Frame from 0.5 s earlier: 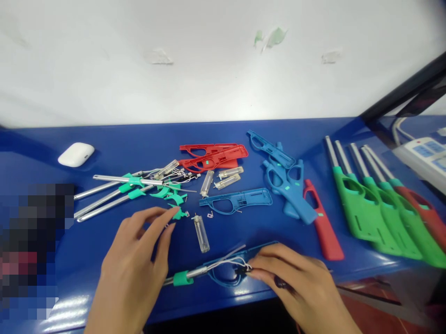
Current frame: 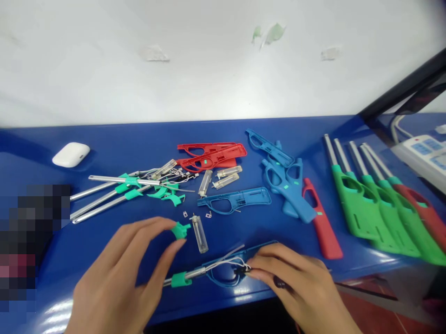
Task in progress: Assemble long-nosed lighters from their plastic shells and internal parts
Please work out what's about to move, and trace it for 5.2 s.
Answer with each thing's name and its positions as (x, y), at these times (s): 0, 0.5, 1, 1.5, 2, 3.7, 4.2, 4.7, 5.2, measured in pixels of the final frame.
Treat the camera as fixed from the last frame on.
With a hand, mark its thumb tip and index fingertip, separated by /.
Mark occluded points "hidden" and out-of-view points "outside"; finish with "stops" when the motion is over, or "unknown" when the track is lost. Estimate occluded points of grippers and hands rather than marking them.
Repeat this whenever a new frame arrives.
blue lighter body with long metal nozzle: (220, 268) (223, 266) (226, 265) (230, 265) (229, 265) (231, 267) (230, 269) (227, 270) (220, 272)
green plastic trigger: (180, 230) (207, 252) (231, 271) (235, 270) (234, 269) (234, 271) (233, 273) (231, 273) (228, 274)
small screwdriver with red and clear handle: (268, 274) (270, 275) (270, 274) (270, 275) (271, 283) hidden (275, 297) (275, 299) (265, 275)
right hand: (259, 273)/(249, 271) (258, 270)/(248, 268) (259, 274)/(250, 275) (260, 268)/(249, 272) (265, 270)/(249, 273) (261, 272)/(250, 266) (270, 282)/(247, 266) (274, 282)/(247, 269) (261, 253)/(235, 260)

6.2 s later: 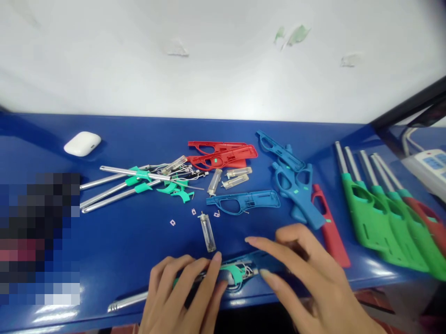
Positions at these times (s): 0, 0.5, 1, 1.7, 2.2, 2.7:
blue lighter body with long metal nozzle: (226, 275) (215, 278) stops
green plastic trigger: (182, 196) (182, 196) (182, 196) (181, 196) (174, 207) (174, 207)
small screwdriver with red and clear handle: (297, 245) (308, 229) (286, 219) (280, 212) (284, 215) (289, 217)
right hand: (271, 266)/(251, 242) (308, 245)/(313, 251) (301, 231)/(301, 224) (273, 219)/(264, 212) (243, 193)/(231, 187) (209, 238)/(213, 240)

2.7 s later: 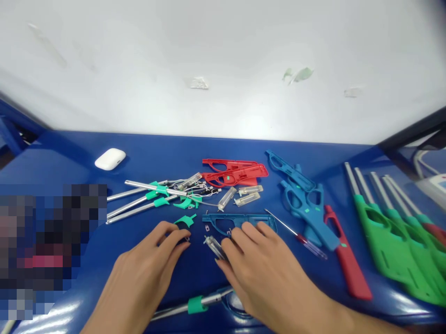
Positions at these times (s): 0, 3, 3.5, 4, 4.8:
blue lighter body with long metal nozzle: (224, 298) (224, 298) (224, 298) (242, 295) (259, 292)
clear plastic fuel tank: (217, 250) hidden hidden (299, 287) (284, 281)
tiny pink clip: (187, 239) hidden hidden (282, 289) (265, 281)

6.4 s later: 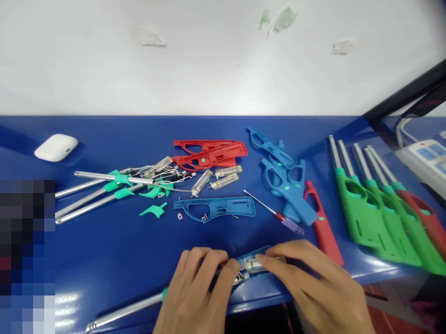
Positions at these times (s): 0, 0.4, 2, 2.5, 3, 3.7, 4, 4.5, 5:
blue lighter body with long metal nozzle: (238, 276) (238, 276) (235, 274) (234, 272) (229, 269) (221, 265) (219, 266) (217, 266) (207, 270)
clear plastic fuel tank: (256, 263) (256, 264) (252, 263) (254, 262) (251, 264) (246, 261) (246, 260) (244, 260) (247, 259)
left hand: (225, 284)/(237, 270) (215, 283)/(238, 269) unknown
right hand: (284, 268)/(260, 263) (285, 268)/(258, 266) (285, 259)/(252, 254) (297, 270)/(251, 255) (270, 281)/(251, 271) (265, 277)/(245, 262) (264, 275)/(243, 262) (266, 275)/(242, 263) (291, 245)/(273, 228)

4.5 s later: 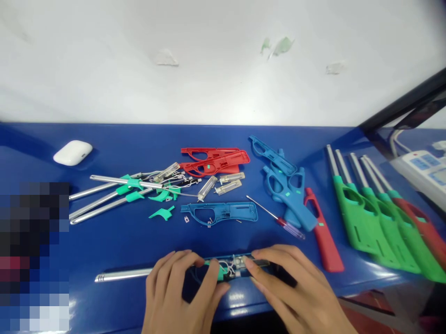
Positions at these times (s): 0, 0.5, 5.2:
blue lighter body with long metal nozzle: (222, 268) (213, 270) (202, 275)
blue lighter shell cover: (290, 199) (290, 199) (224, 272)
left hand: (209, 279)/(213, 265) (174, 263)/(189, 249) (170, 278)/(189, 259)
right hand: (269, 277)/(246, 265) (292, 249)/(275, 231) (251, 288)/(233, 270)

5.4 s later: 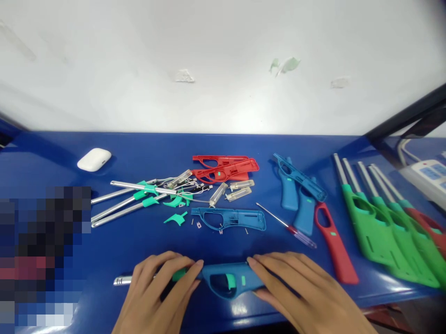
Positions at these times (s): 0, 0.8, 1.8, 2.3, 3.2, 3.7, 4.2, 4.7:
blue lighter body with long metal nozzle: (217, 280) (221, 279) (217, 278) (216, 278) (216, 277) (215, 276) (215, 272) (217, 275)
green plastic trigger: (231, 281) (232, 281) (230, 279) (229, 278) (229, 278) (227, 277) (226, 271) (225, 274)
blue lighter shell cover: (240, 277) (245, 278) (240, 276) (239, 275) (238, 274) (237, 274) stops
left hand: (182, 287)/(204, 269) (188, 285)/(204, 267) (180, 292)/(202, 269) (183, 306)/(198, 270) (169, 291)/(199, 265) (173, 289)/(199, 262) (174, 284)/(200, 256) (184, 280)/(212, 259)
right hand: (267, 301)/(252, 277) (279, 300)/(257, 277) (272, 303)/(253, 283) (266, 290)/(249, 267) (268, 283)/(250, 266) (263, 282)/(247, 263) (258, 279)/(245, 252) (257, 282)/(243, 255)

